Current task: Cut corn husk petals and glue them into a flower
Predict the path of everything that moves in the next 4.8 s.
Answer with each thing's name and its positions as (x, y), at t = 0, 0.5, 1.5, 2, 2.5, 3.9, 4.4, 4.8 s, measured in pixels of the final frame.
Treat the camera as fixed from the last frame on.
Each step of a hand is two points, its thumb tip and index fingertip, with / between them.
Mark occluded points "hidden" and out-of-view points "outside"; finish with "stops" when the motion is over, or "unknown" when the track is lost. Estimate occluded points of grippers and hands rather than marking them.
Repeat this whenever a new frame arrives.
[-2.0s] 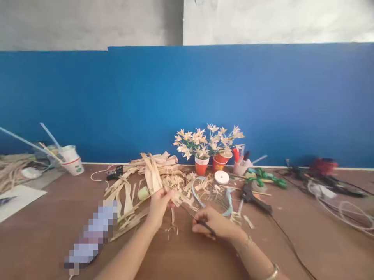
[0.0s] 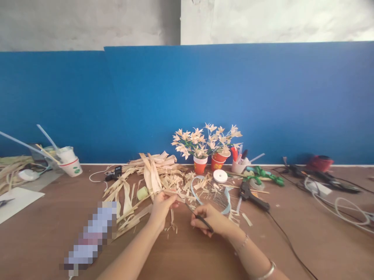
black scissors: (196, 215) (198, 213) (200, 203) (194, 208) (204, 200) stops
small corn husk piece: (175, 196) (174, 195) (181, 202) (175, 196) (168, 191) (180, 201) hidden hidden
left hand: (178, 195)/(175, 191) (176, 194)/(174, 190) (187, 205)/(185, 202) (175, 190)/(174, 190) (168, 186)/(167, 190) (180, 196)/(182, 197) (150, 184)/(147, 177) (152, 184)/(155, 183)
right hand: (190, 223)/(194, 226) (195, 225)/(198, 227) (189, 207)/(192, 198) (189, 213)/(187, 204) (200, 206)/(198, 197) (192, 201)/(196, 194) stops

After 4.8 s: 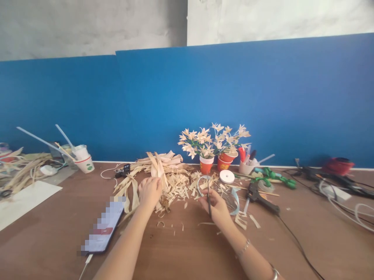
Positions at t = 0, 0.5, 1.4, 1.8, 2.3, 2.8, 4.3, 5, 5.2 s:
black scissors: (209, 198) (208, 199) (216, 195) (212, 195) (195, 211) (197, 210) (198, 214) stops
large pale corn husk: (160, 171) (155, 163) (189, 190) (186, 191) (167, 186) (169, 186) (171, 184) stops
left hand: (159, 182)/(162, 181) (156, 178)/(156, 171) (193, 195)/(194, 196) (197, 202)/(195, 197) (179, 186)/(178, 188) (182, 187)/(182, 194) (183, 187)/(181, 195) (183, 189)/(182, 197) (185, 193)/(183, 197)
right hand: (199, 199)/(202, 194) (199, 199)/(202, 195) (203, 196)/(206, 193) (199, 198)/(204, 194) (189, 218)/(188, 216) (190, 213)/(188, 214) (195, 222)/(195, 226) (196, 226)/(196, 230) (196, 227)/(197, 232)

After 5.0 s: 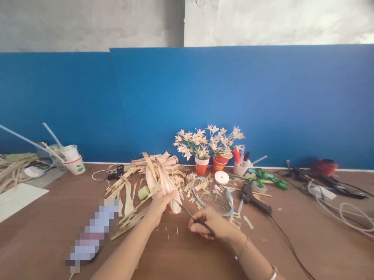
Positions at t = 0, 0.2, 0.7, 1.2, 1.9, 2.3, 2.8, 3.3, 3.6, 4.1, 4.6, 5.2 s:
large pale corn husk: (168, 187) (168, 187) (165, 186) (167, 187) (166, 187) (164, 186) (162, 188) (161, 190) (161, 190) (162, 190) (165, 186) (169, 186)
left hand: (178, 191)/(177, 199) (180, 194)/(178, 198) (176, 190)/(174, 195) (178, 191)/(175, 198) (179, 192)/(176, 199) (177, 189)/(175, 197) (175, 188)/(174, 193) (174, 188)/(172, 190) (174, 189)/(172, 190) (175, 189)/(172, 190) (175, 189)/(170, 196) (179, 194)/(177, 199)

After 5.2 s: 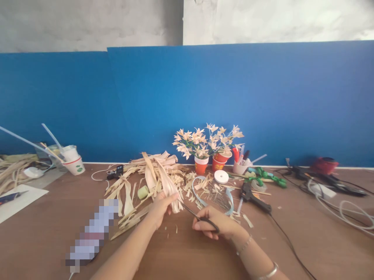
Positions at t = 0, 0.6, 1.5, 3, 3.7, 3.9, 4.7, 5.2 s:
black scissors: (198, 218) (197, 218) (195, 216) (188, 214) (192, 216) (192, 217) (194, 221) (195, 222)
large pale corn husk: (168, 186) (169, 186) (159, 186) (157, 189) (160, 185) (162, 185) stops
left hand: (179, 193)/(176, 199) (179, 193)/(176, 197) (172, 186)/(171, 194) (170, 188)/(171, 192) (173, 187)/(175, 194) (176, 187)/(176, 194) (179, 195)/(176, 201) (177, 192)/(174, 198)
right hand: (194, 228)/(195, 231) (193, 228)/(195, 231) (190, 225)/(192, 227) (182, 219)/(186, 225) (185, 223)/(190, 229) (187, 225)/(191, 229) (190, 230)/(196, 235) (190, 231)/(194, 234)

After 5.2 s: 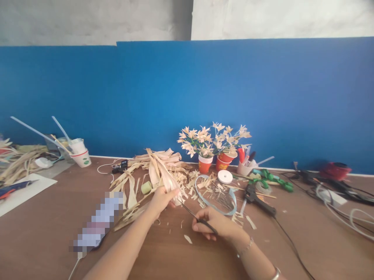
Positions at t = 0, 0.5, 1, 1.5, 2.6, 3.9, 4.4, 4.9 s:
left hand: (181, 189)/(177, 195) (179, 189)/(176, 193) (179, 186)/(178, 192) (178, 185)/(176, 186) (179, 186)/(177, 187) (178, 186)/(177, 188) (179, 188)/(175, 192) (183, 192)/(178, 195)
right hand: (192, 229)/(195, 231) (192, 227)/(196, 232) (191, 224)/(197, 230) (190, 222)/(197, 228) (190, 221)/(195, 226) (189, 220)/(193, 224) (197, 223)/(198, 227) (196, 225)/(199, 230)

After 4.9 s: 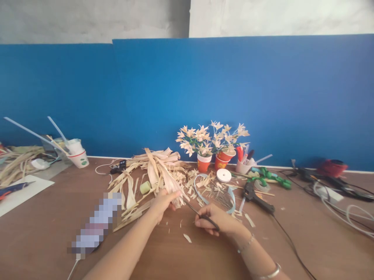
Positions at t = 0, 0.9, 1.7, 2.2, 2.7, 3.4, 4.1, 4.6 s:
black scissors: (199, 215) (201, 216) (199, 215) (194, 212) (192, 210) (193, 210) (195, 213) (197, 215)
large pale corn husk: (170, 182) (172, 183) (163, 180) (161, 181) (160, 183) (161, 184) (165, 181) (168, 181)
left hand: (182, 192)/(177, 194) (180, 194)/(179, 193) (174, 183)/(169, 191) (175, 183)/(173, 186) (177, 184)/(177, 190) (176, 184)/(177, 190) (177, 183)/(175, 190) (180, 186)/(176, 192)
right hand: (195, 224)/(198, 228) (199, 223)/(202, 228) (195, 224)/(196, 226) (187, 219)/(190, 221) (185, 216)/(189, 220) (185, 213)/(192, 220) (189, 217)/(193, 224) (192, 223)/(198, 228)

